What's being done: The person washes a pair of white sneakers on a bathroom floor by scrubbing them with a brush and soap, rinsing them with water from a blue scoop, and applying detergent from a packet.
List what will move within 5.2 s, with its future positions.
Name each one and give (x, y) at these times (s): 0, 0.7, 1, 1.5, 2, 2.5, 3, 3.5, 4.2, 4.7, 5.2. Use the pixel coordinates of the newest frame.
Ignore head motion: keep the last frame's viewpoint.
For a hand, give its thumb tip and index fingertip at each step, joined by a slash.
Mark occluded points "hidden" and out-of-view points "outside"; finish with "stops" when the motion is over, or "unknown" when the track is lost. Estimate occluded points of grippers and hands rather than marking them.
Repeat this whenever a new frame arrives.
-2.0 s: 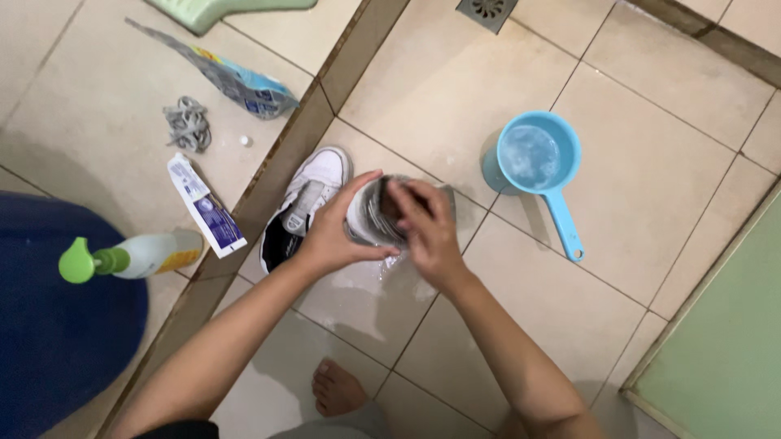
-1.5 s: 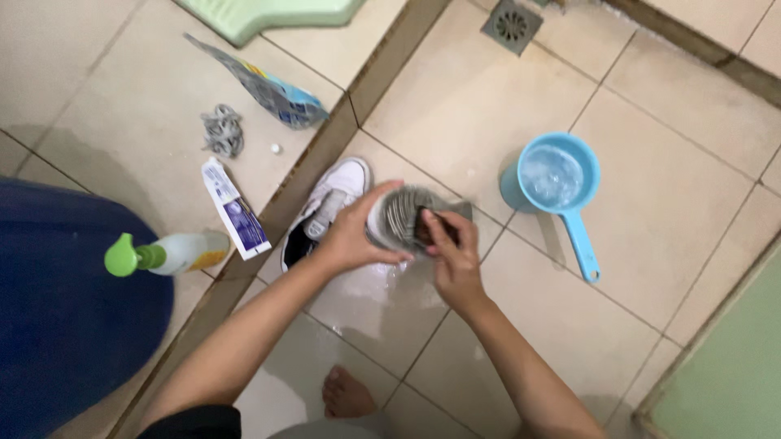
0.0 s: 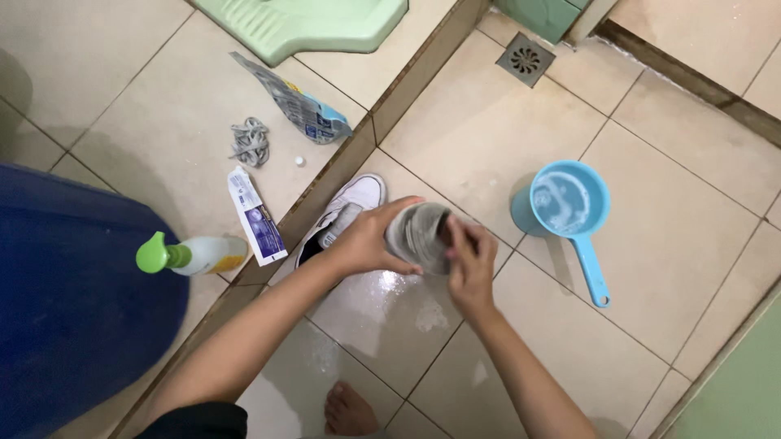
white sneaker: (421, 238) (422, 229) (429, 221) (430, 226) (448, 227) (442, 222) (452, 230) (443, 232) (449, 236) (431, 232) (435, 226)
brown scrub brush: (454, 237) (437, 237) (442, 242) (451, 201) (463, 254) (463, 211) (470, 268) (467, 231) (479, 225) (457, 209) (465, 200)
left hand: (417, 272)/(420, 193) (417, 262)/(425, 191) (424, 261)/(431, 193) (435, 264)/(427, 218) (445, 261)/(453, 203) (445, 262)/(454, 217) (437, 255)/(455, 189) (444, 269)/(459, 204) (442, 274)/(456, 199) (431, 269)/(435, 215) (432, 263)/(440, 192)
right hand: (457, 250)/(449, 214) (442, 256)/(427, 221) (436, 255)/(433, 225) (450, 223)/(449, 190) (456, 265)/(455, 237) (459, 232)/(459, 209) (461, 273)/(458, 252) (468, 250)/(466, 223) (475, 240)/(473, 212) (453, 224)/(447, 203) (458, 216)/(461, 187)

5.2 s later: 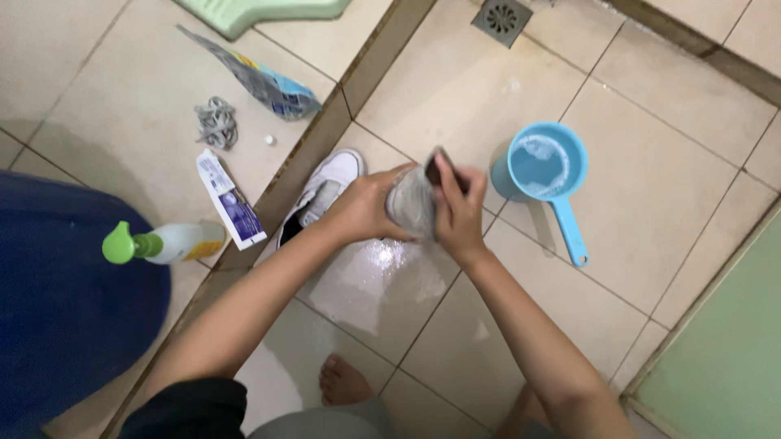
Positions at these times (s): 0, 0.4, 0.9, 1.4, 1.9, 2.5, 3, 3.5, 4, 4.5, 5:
white sneaker: (414, 204) (406, 202) (410, 198) (418, 208) (406, 208) (418, 207) (402, 208) (409, 209) (410, 210) (409, 208) (419, 221)
brown scrub brush: (444, 174) (430, 169) (425, 216) (451, 179) (417, 192) (457, 190) (425, 179) (446, 216) (439, 180) (424, 219) (473, 217)
left hand: (412, 242)/(417, 168) (408, 242)/(414, 168) (402, 240)/(404, 170) (415, 250)/(415, 172) (414, 239)/(410, 167) (406, 241)/(406, 169) (405, 244)/(408, 169) (396, 244)/(404, 174) (409, 246)/(413, 177) (404, 250)/(401, 175) (401, 260)/(409, 183)
right hand: (439, 191)/(439, 160) (424, 191)/(423, 162) (422, 234)/(415, 206) (447, 184)/(453, 156) (415, 215)/(417, 184) (453, 191)/(458, 164) (422, 197)/(424, 192) (434, 226)/(442, 196) (434, 190)/(443, 162) (417, 240)/(421, 213) (458, 225)/(464, 202)

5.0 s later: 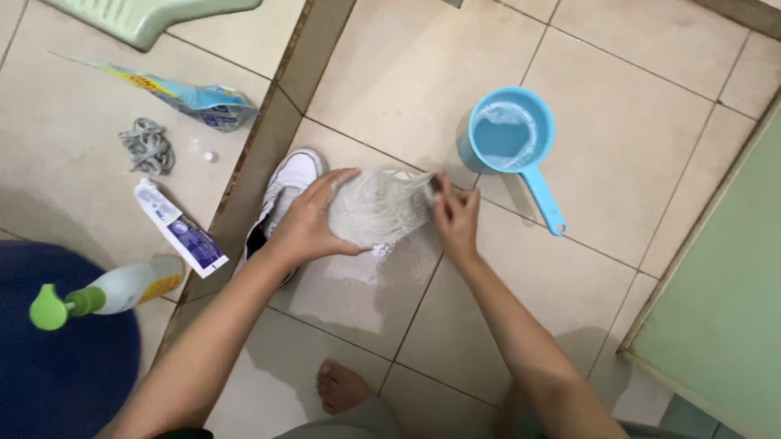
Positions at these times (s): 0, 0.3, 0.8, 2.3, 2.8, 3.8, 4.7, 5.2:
white sneaker: (376, 207) (383, 204) (385, 201) (373, 207) (379, 205) (380, 209) (406, 260) (416, 204)
brown scrub brush: (439, 189) (424, 203) (437, 173) (410, 192) (444, 193) (410, 201) (459, 206) (472, 185)
left hand: (364, 250)/(358, 167) (363, 244)/(365, 167) (364, 242)/(368, 161) (362, 244)/(369, 167) (351, 245)/(356, 169) (348, 248)/(359, 175) (407, 209)/(384, 194) (406, 174)/(394, 160)
right hand: (424, 200)/(428, 174) (416, 223)/(417, 197) (438, 179)/(441, 157) (420, 204)/(424, 179) (429, 214)/(432, 187) (416, 212)/(428, 186) (458, 204)/(469, 185) (486, 188)/(478, 161)

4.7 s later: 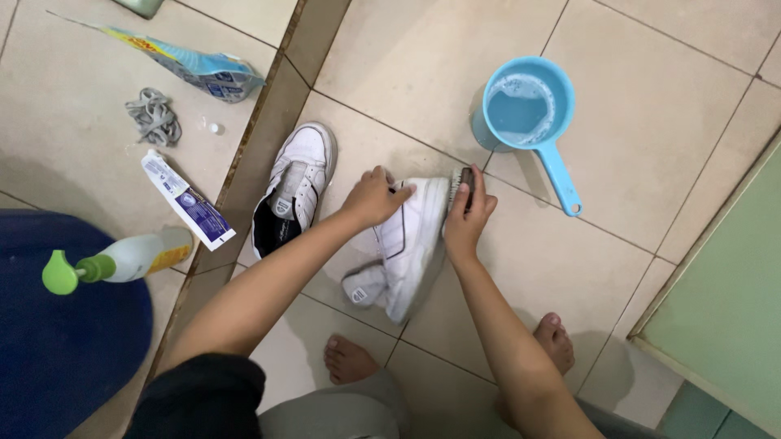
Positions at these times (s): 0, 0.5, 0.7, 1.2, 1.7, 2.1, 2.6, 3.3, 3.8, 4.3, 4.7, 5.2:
white sneaker: (409, 244) (415, 186) (404, 169) (380, 166) (366, 159) (370, 155) (364, 154) (360, 153) (363, 154) (374, 175) (369, 159) (374, 160)
brown scrub brush: (464, 189) (475, 167) (467, 168) (426, 163) (410, 136) (406, 136) (399, 155) (397, 143) (413, 75) (439, 85) (394, 185) (415, 108)
left hand: (411, 192)/(388, 176) (404, 154)/(393, 140) (359, 141)/(391, 127) (382, 218)/(378, 142) (374, 212)/(372, 134) (375, 199)/(371, 125) (379, 190)/(368, 115) (380, 184)/(364, 113) (368, 198)/(372, 129) (373, 204)/(391, 152) (374, 199)/(360, 135) (378, 209)/(360, 138)
right hand: (463, 187)/(475, 168) (488, 171)/(482, 142) (482, 174)/(478, 135) (442, 164)/(437, 131) (403, 143)/(416, 109) (395, 142)/(409, 105) (378, 168)/(389, 141) (399, 130)/(413, 102) (413, 80)/(425, 57) (425, 74)/(442, 48) (401, 174)/(412, 148) (415, 109)/(423, 93)

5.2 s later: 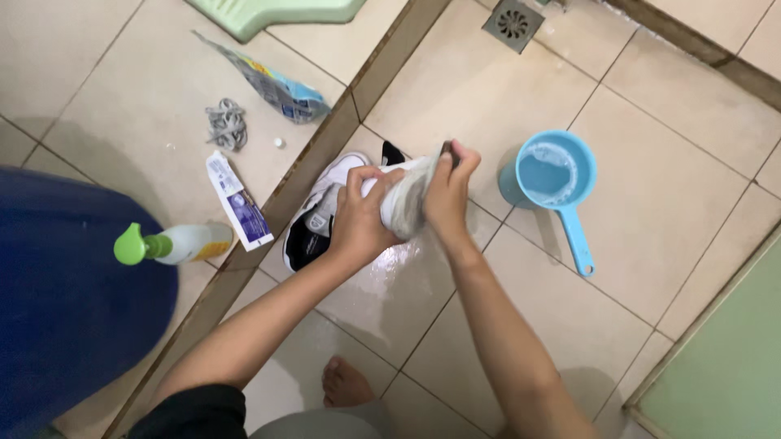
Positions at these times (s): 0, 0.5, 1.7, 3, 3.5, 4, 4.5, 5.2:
white sneaker: (409, 198) (404, 199) (393, 203) (403, 201) (405, 207) (449, 171) (452, 179) (448, 200)
brown scrub brush: (447, 161) (438, 184) (401, 209) (366, 220) (465, 208) (492, 234) stops
blue plastic water scoop: (553, 172) (553, 172) (553, 172) (553, 172) (553, 172) (568, 164) (581, 110) (559, 75)
left hand: (404, 241)/(401, 177) (404, 243)/(397, 176) (385, 250)/(365, 188) (378, 242)/(362, 190) (393, 238)/(380, 179) (438, 206)/(442, 127) (452, 210)/(478, 131) (451, 221)/(470, 154)
right hand: (447, 161)/(454, 150) (436, 172)/(443, 160) (404, 200)/(413, 186) (371, 226)/(374, 208) (456, 209)/(469, 195) (586, 181)/(598, 194) (599, 172)/(628, 194) (585, 156)/(632, 152)

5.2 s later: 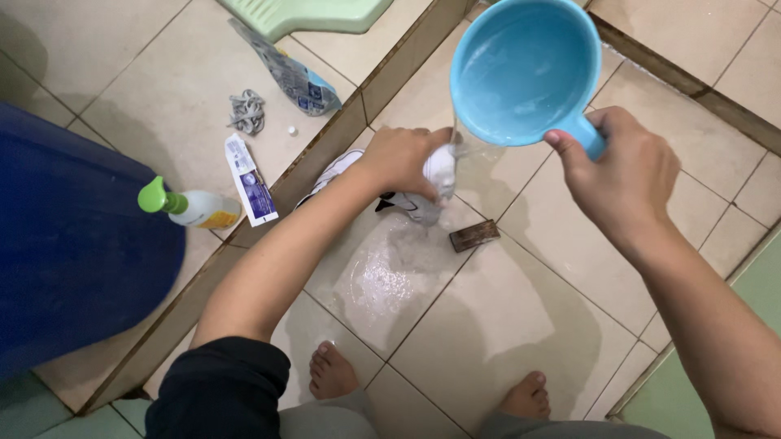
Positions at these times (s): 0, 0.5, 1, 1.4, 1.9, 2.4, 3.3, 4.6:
white sneaker: (431, 183) (428, 180) (434, 181) (434, 181) (425, 183) (416, 174) (423, 183) (403, 194)
blue plastic water scoop: (527, 73) (517, 72) (505, 67) (501, 64) (494, 71) (487, 75) (467, 75) (436, 85)
left hand: (432, 202)/(453, 142) (448, 203)/(452, 134) (475, 174)/(472, 149) (478, 168)/(474, 118) (445, 204)/(440, 137) (385, 166)/(426, 127) (424, 170)/(425, 113) (433, 177)/(423, 141)
right hand: (545, 138)/(586, 138) (549, 136)/(587, 135) (535, 123)/(581, 118) (537, 122)/(579, 118) (535, 130)/(577, 125) (523, 136)/(567, 129) (503, 141)/(542, 129) (485, 160)/(516, 155)

